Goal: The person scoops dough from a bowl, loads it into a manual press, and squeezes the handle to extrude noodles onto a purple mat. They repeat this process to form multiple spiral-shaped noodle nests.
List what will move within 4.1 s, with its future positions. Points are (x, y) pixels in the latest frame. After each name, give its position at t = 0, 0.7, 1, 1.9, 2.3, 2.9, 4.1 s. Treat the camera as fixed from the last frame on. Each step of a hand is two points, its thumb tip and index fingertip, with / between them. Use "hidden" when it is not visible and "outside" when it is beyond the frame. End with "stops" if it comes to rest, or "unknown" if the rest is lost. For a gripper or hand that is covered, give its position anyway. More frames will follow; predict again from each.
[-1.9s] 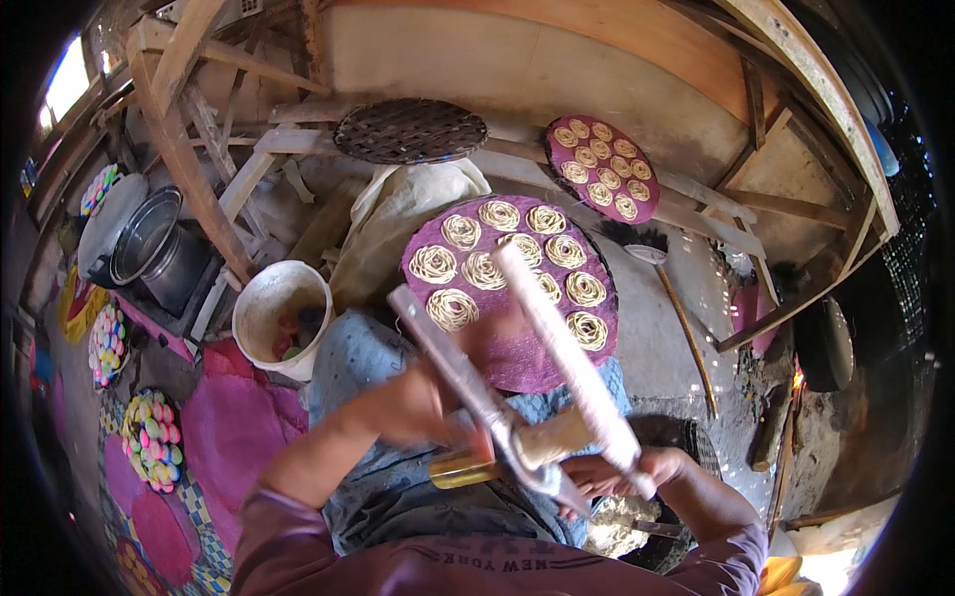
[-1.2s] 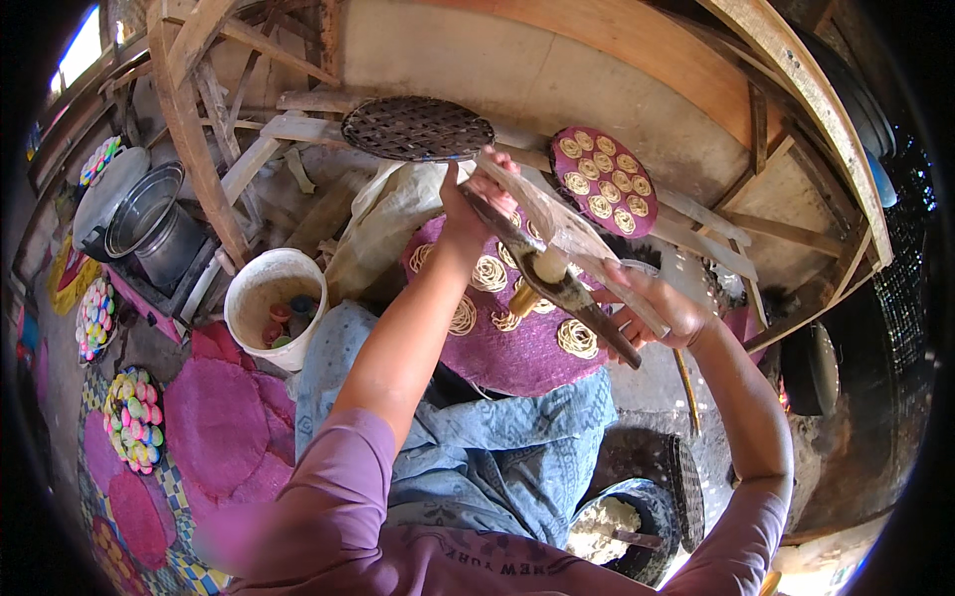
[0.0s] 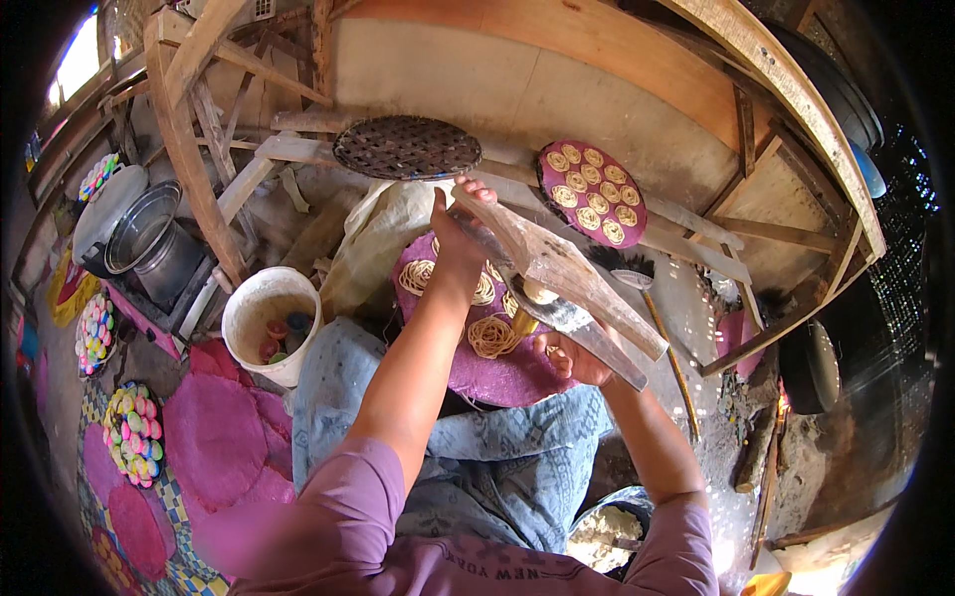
metal press handle with brass barrel: (540, 304) (411, 359) (304, 400) (311, 410) (268, 362) (567, 333) (575, 347)
wooden press plunger: (555, 265) (409, 320) (376, 468) (372, 476) (379, 456) (597, 298) (597, 317)
left hand: (434, 182)/(455, 184) (225, 163)/(239, 197) (259, 299)/(321, 441) (265, 329)/(332, 453) (224, 269)/(277, 403) (478, 184)/(518, 194) (472, 208)/(493, 220)
right hand: (594, 288)/(539, 307) (551, 325)/(521, 302) (548, 346)/(529, 337) (532, 330)/(516, 321) (542, 336)/(516, 318) (645, 313)/(607, 354) (655, 316)/(588, 342)

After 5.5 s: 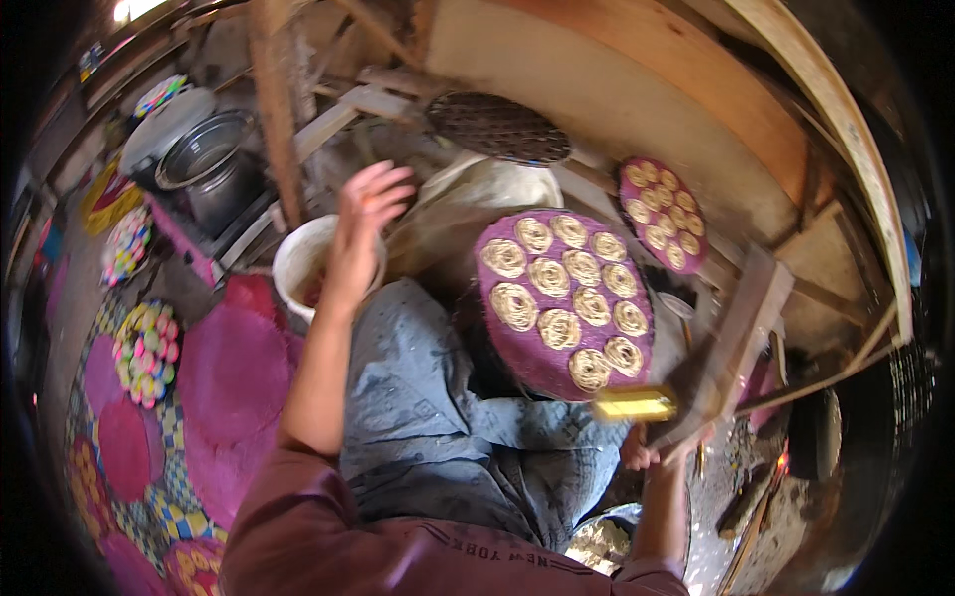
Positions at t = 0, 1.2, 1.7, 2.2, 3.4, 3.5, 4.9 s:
metal press handle with brass barrel: (664, 402) (720, 403) (722, 403) (720, 402) (692, 409) (693, 409) (701, 413)
wooden press plunger: (734, 350) (730, 419) (726, 423) stops
round pink-purple mesh mat: hidden (274, 482) (255, 453) (212, 386) (163, 249) (173, 229) (581, 302)
left hand: (361, 203)/(384, 177) (245, 507)/(233, 526) (199, 466)/(197, 472) (157, 433)/(159, 449) (155, 217)/(151, 190) (174, 192)/(169, 162) (513, 267)/(507, 223)
right hand: (695, 434)/(646, 432) (690, 451)/(678, 408) (697, 449)/(677, 409) (694, 448)/(675, 406) (666, 437)/(659, 415) (667, 438)/(659, 416) (665, 440)/(668, 417)

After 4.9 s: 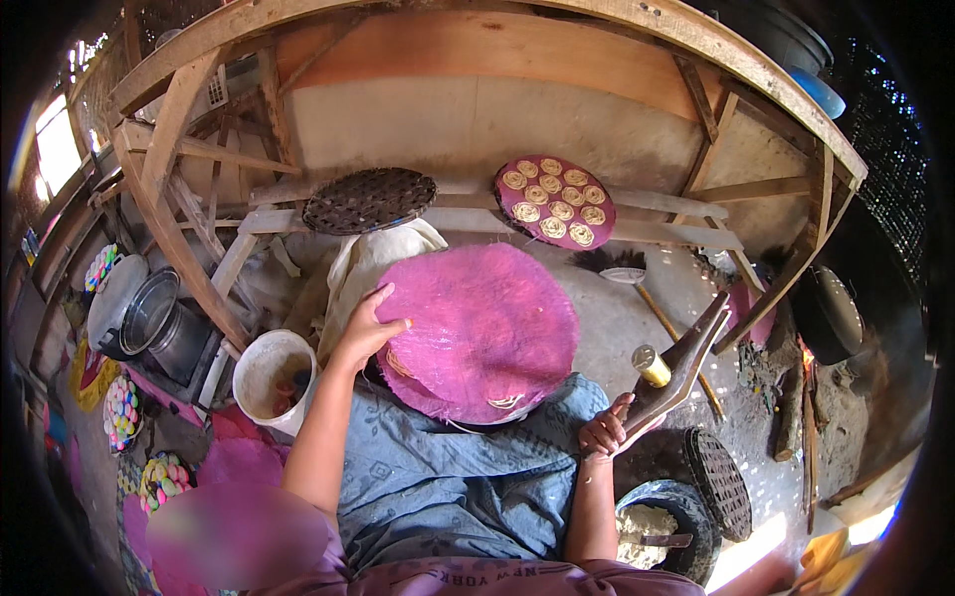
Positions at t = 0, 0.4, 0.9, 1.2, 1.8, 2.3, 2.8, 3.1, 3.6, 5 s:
metal press handle with brass barrel: (664, 372) (660, 373) (634, 359) (444, 351) (409, 258) (405, 253) (430, 264) (430, 262) (444, 242) (471, 242)
wooden press plunger: (689, 374) (685, 378) (674, 343) (483, 296) (407, 230) (411, 224) (440, 241) (443, 239) (465, 221) (475, 218)
left hand: (408, 323)/(392, 287) (402, 340)/(389, 294) (354, 265)/(348, 217) (331, 165)/(429, 169) (315, 199)/(336, 204) (309, 183)/(332, 191) (374, 209)/(411, 227) (418, 243)/(429, 250) (417, 271)/(413, 248) (378, 167)/(404, 175)
right hand: (641, 414)/(627, 392) (635, 414)/(625, 393) (666, 398)/(592, 391) (565, 334)/(504, 377) (430, 224)/(453, 268) (440, 214)/(462, 264) (474, 241)/(483, 279) (474, 244)/(478, 279) (495, 233)/(496, 264) (506, 215)/(528, 257)

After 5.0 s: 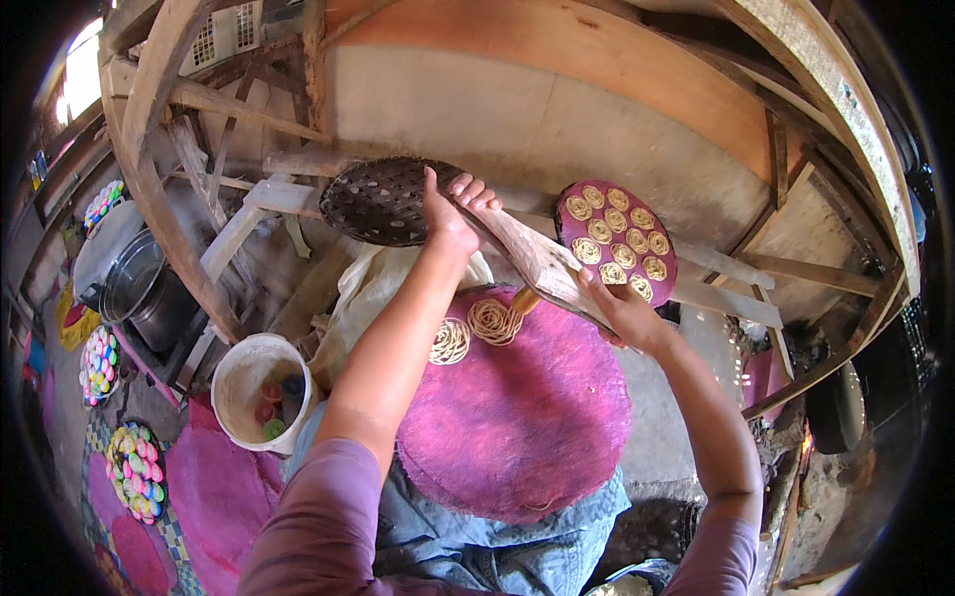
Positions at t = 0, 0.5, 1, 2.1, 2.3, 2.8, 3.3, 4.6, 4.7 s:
metal press handle with brass barrel: (531, 292) (528, 287) (547, 280) (507, 579) (505, 549) (541, 553) (515, 532) (426, 373) (399, 341)
wooden press plunger: (543, 262) (547, 259) (568, 254) outside outside (726, 561) (604, 563) (422, 561) (418, 543)
flat dough spatula: outside outside outside outside outside outside outside (543, 551) (535, 543)
left hand: (427, 163)/(461, 183) (521, 254)/(525, 282) (497, 292)/(488, 277) (520, 588)/(546, 549) (539, 583)/(564, 544) (556, 576)/(584, 551) (541, 538)/(526, 524) (431, 358)/(459, 409) (396, 325)/(431, 377)
right hand: (586, 271)/(593, 322) (590, 269)/(583, 311) (609, 274)/(594, 306) outside/(435, 577) (650, 546)/(687, 512) (813, 499)/(828, 482) (627, 566)/(617, 552) (624, 577)/(599, 566) (617, 575)/(597, 561)

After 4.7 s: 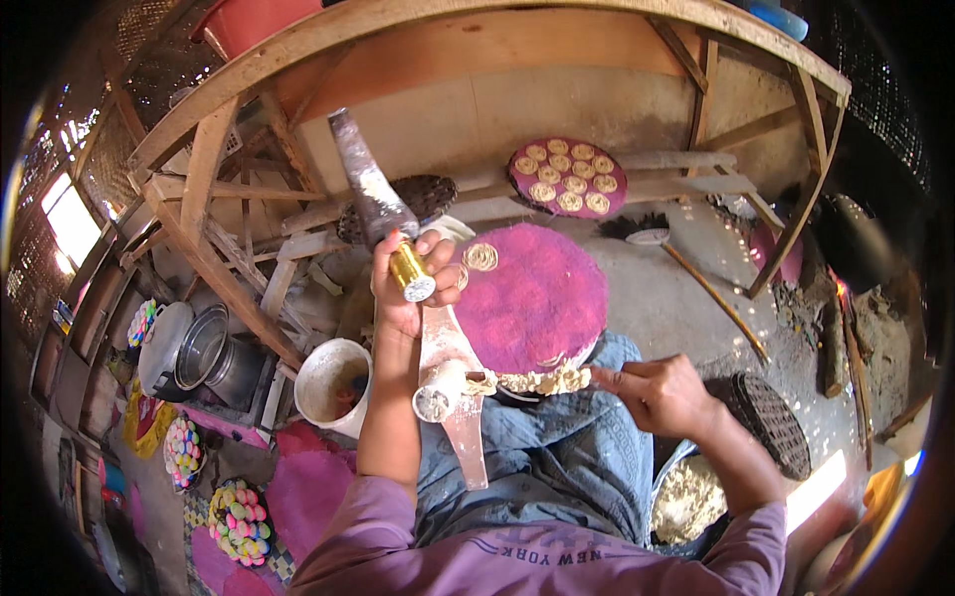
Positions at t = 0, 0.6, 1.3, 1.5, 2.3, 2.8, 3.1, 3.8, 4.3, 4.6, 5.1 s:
metal press handle with brass barrel: (395, 238) (378, 283) (643, 294) (656, 306) (777, 343) (798, 355) (764, 299) (766, 284) (765, 242) (663, 169) (513, 271)
wooden press plunger: (449, 380) (524, 243) (561, 226) (579, 229) (667, 286) (707, 271) (657, 259) (649, 260) (638, 238) (680, 276) (662, 334)
flat dough spatula: (549, 381) (563, 329) (740, 483) (717, 472) (831, 369) (836, 379) (840, 382) (822, 367) (763, 391) (697, 499) hidden
left hand: (392, 231)/(418, 253) (387, 259)/(397, 256) (646, 270)/(641, 257) (655, 288)/(656, 273) (775, 341)/(776, 322) (794, 344)/(793, 318) (763, 305)/(759, 294) (770, 300)/(765, 272) (760, 242)/(752, 224) (707, 202)/(698, 180) (545, 259)/(538, 235)
right hand: (628, 390)/(592, 369) (589, 367)/(586, 342) (744, 495)/(743, 498) (720, 488)/(720, 491) (828, 433)/(823, 416) (844, 423)/(844, 387) (851, 452)/(856, 405) (840, 428)/(846, 392) (770, 444)/(763, 432) (706, 486)/(714, 491) (698, 346)/(645, 381)

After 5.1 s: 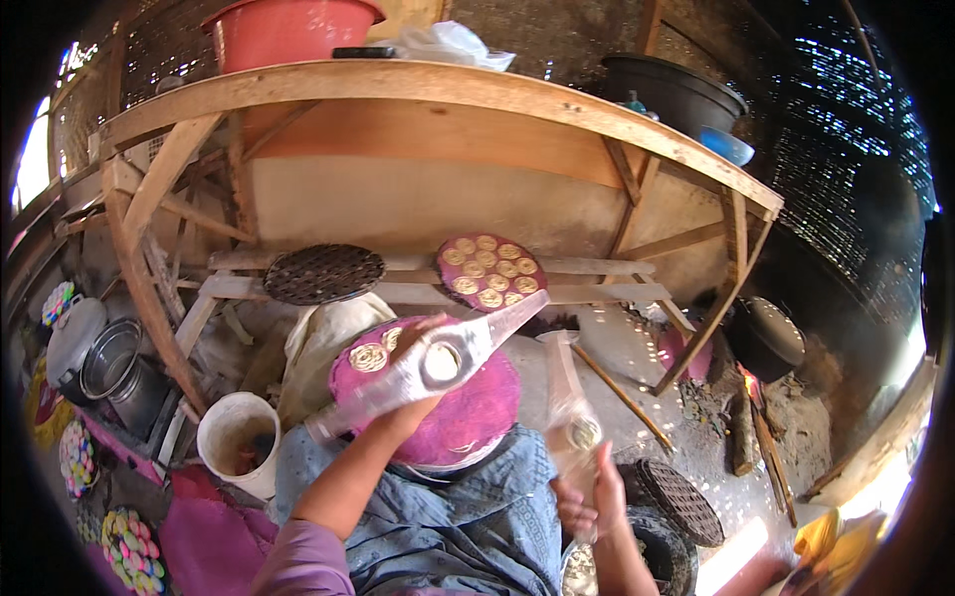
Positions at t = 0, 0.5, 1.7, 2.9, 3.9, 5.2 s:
metal press handle with brass barrel: (440, 362) (394, 396) (451, 299) (458, 301) (477, 291) (481, 314)
wooden press plunger: (575, 429) (477, 312) (486, 264) (467, 278) (500, 276) (495, 290)
left hand: (472, 355)/(468, 332) (416, 404)/(409, 381) (389, 206)/(431, 204) (386, 237)/(411, 237) (443, 325)/(438, 315) (399, 242)/(430, 244)
right hand: (608, 440)/(558, 470) (491, 363)/(487, 334) (518, 274)/(487, 332) (492, 284)/(496, 321) (523, 291)/(513, 321) (522, 289)/(525, 331)

